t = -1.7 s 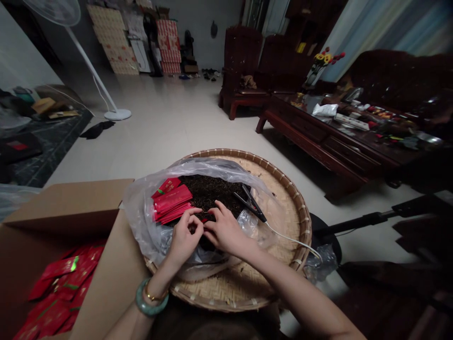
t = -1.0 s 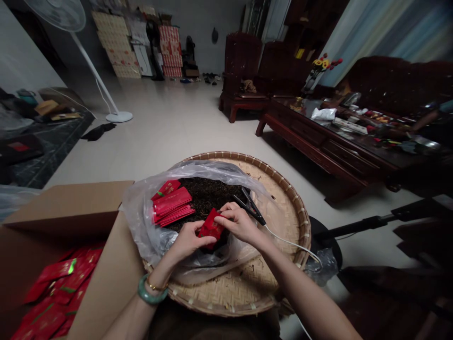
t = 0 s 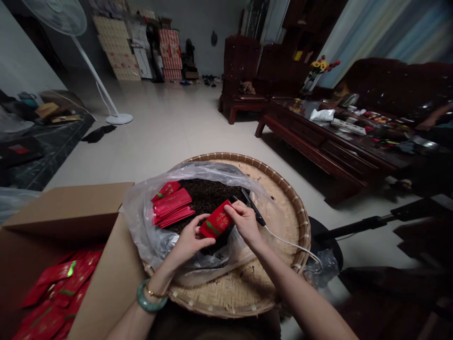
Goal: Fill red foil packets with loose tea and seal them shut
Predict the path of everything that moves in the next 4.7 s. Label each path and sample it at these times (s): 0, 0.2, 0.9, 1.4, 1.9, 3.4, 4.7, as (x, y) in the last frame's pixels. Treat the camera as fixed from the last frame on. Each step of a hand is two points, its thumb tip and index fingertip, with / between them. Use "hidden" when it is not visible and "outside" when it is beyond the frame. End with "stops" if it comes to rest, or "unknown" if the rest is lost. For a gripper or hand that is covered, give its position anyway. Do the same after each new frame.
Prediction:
red foil packet: (217, 222) (217, 226) (207, 233) (209, 238) (214, 236) (211, 231) (215, 231)
left hand: (215, 241)/(211, 216) (216, 246)/(216, 226) (215, 238)/(217, 228) (207, 244)/(216, 235) (216, 231)/(218, 232) (212, 224)/(213, 224) (212, 231)/(216, 220)
right hand: (226, 206)/(226, 217) (225, 209)/(230, 223) (217, 243)/(214, 237) (215, 251)/(211, 246) (217, 226)/(219, 224) (218, 225)/(217, 233) (230, 234)/(228, 236)

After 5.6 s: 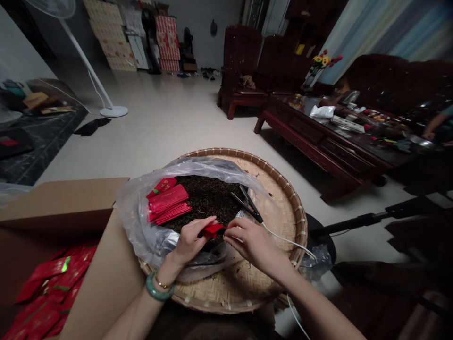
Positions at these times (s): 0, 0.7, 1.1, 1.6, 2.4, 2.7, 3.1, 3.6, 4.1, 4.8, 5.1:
red foil packet: (213, 230) (213, 227) (213, 230) (214, 240) (209, 232) (206, 230) (204, 228) (203, 228) (203, 229) (203, 233) (203, 233)
black handheld heat sealer: (248, 205) (248, 205) (248, 205) (248, 205) (248, 205) (243, 196) (240, 198) (234, 205) (235, 201) (213, 211) (212, 213)
left hand: (210, 231)/(216, 218) (213, 232)/(212, 216) (218, 237)/(215, 214) (220, 250)/(217, 240) (220, 235)/(217, 227) (218, 233)/(215, 223) (217, 231)/(214, 222) (217, 231)/(213, 222) (216, 230)/(212, 221) (217, 235)/(214, 229) (218, 234)/(214, 229)
right hand: (227, 238)/(226, 241) (233, 222)/(230, 213) (219, 219)/(222, 222) (201, 219)/(212, 222) (217, 201)/(222, 199) (241, 206)/(243, 190) (243, 206)/(244, 190) (234, 213)/(237, 199) (232, 209)/(231, 199) (215, 218)/(214, 212) (215, 220)/(214, 215)

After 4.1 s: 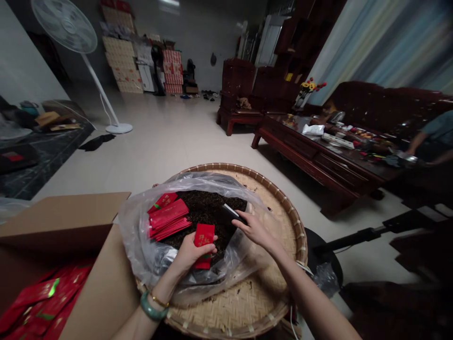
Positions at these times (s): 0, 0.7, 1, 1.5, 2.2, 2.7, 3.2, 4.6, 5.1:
red foil packet: (204, 243) (204, 247) (204, 247) (204, 246) (208, 243) (205, 247) (42, 287) hidden hidden
black handheld heat sealer: (234, 214) (213, 225) (213, 227) (213, 227) (227, 219) (239, 225) (239, 225) (237, 210) (248, 219)
red foil packet: hidden hidden hidden hidden hidden (153, 219) (153, 219) (178, 217) (185, 217)
left hand: (216, 245)/(212, 236) (217, 250)/(214, 245) (218, 250)/(214, 244) (217, 249)/(214, 244) (219, 251)/(216, 245) (219, 256)/(216, 248) (210, 241)/(210, 234) (178, 214)/(178, 212) (182, 209)/(184, 210)
right hand: (232, 223)/(231, 213) (215, 233)/(214, 227) (215, 234)/(214, 230) (215, 234)/(214, 230) (220, 221)/(218, 214) (210, 230)/(212, 237) (164, 217)/(158, 203) (235, 218)/(235, 205) (218, 221)/(217, 204)

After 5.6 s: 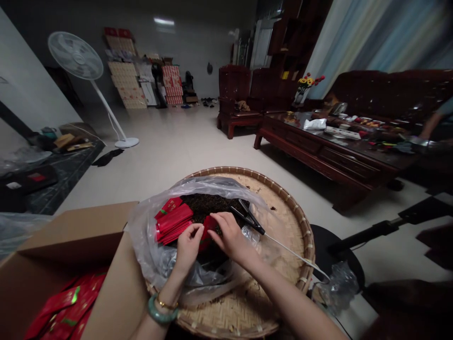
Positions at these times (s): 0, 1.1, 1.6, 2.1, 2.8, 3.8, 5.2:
red foil packet: (208, 230) (204, 233) (202, 236) (201, 236) (210, 239) (211, 239) (184, 237)
left hand: (204, 227)/(205, 229) (206, 233)/(205, 235) (201, 231)/(202, 233) (201, 233)/(201, 235) (207, 237)/(208, 242) (207, 250)/(211, 230) (196, 238)/(189, 230)
right hand: (212, 230)/(209, 214) (212, 232)/(210, 221) (213, 232)/(209, 231) (211, 236)/(207, 238) (206, 246)/(207, 256) (211, 231)/(204, 247) (212, 230)/(206, 221)

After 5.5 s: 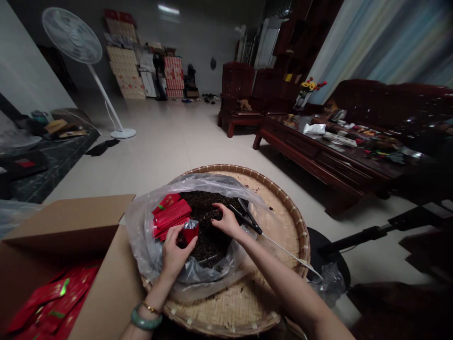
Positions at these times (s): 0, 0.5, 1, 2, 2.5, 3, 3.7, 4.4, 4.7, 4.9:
red foil packet: (190, 232) (190, 233) (191, 234) (194, 236) stops
handful of loose tea leaves: (216, 214) (222, 217) (214, 226) (221, 219) (221, 225) (220, 226) (215, 225) (210, 228) stops
left hand: (194, 235)/(187, 226) (195, 237)/(188, 226) (196, 237)/(189, 226) (198, 239)/(191, 227) (199, 241)/(194, 228) (199, 241)/(195, 228) stops
right hand: (213, 221)/(211, 207) (225, 208)/(220, 208) (210, 235)/(209, 221) (229, 208)/(218, 209) (227, 212)/(217, 213) (225, 215)/(215, 217) (225, 233)/(210, 215) (212, 237)/(199, 230) (213, 237)/(199, 228) (209, 236)/(198, 230)

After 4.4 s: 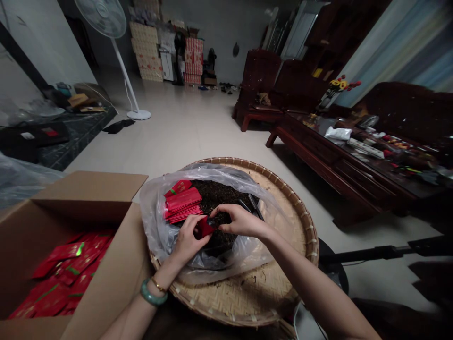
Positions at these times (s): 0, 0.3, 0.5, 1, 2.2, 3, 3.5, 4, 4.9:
right hand: (222, 228)/(210, 219) (223, 228)/(210, 217) (219, 227)/(209, 219) (216, 224)/(209, 214) (213, 228)/(207, 217) (216, 220)/(208, 219) (214, 230)/(207, 224) (224, 214)/(220, 212) (211, 235)/(210, 235)

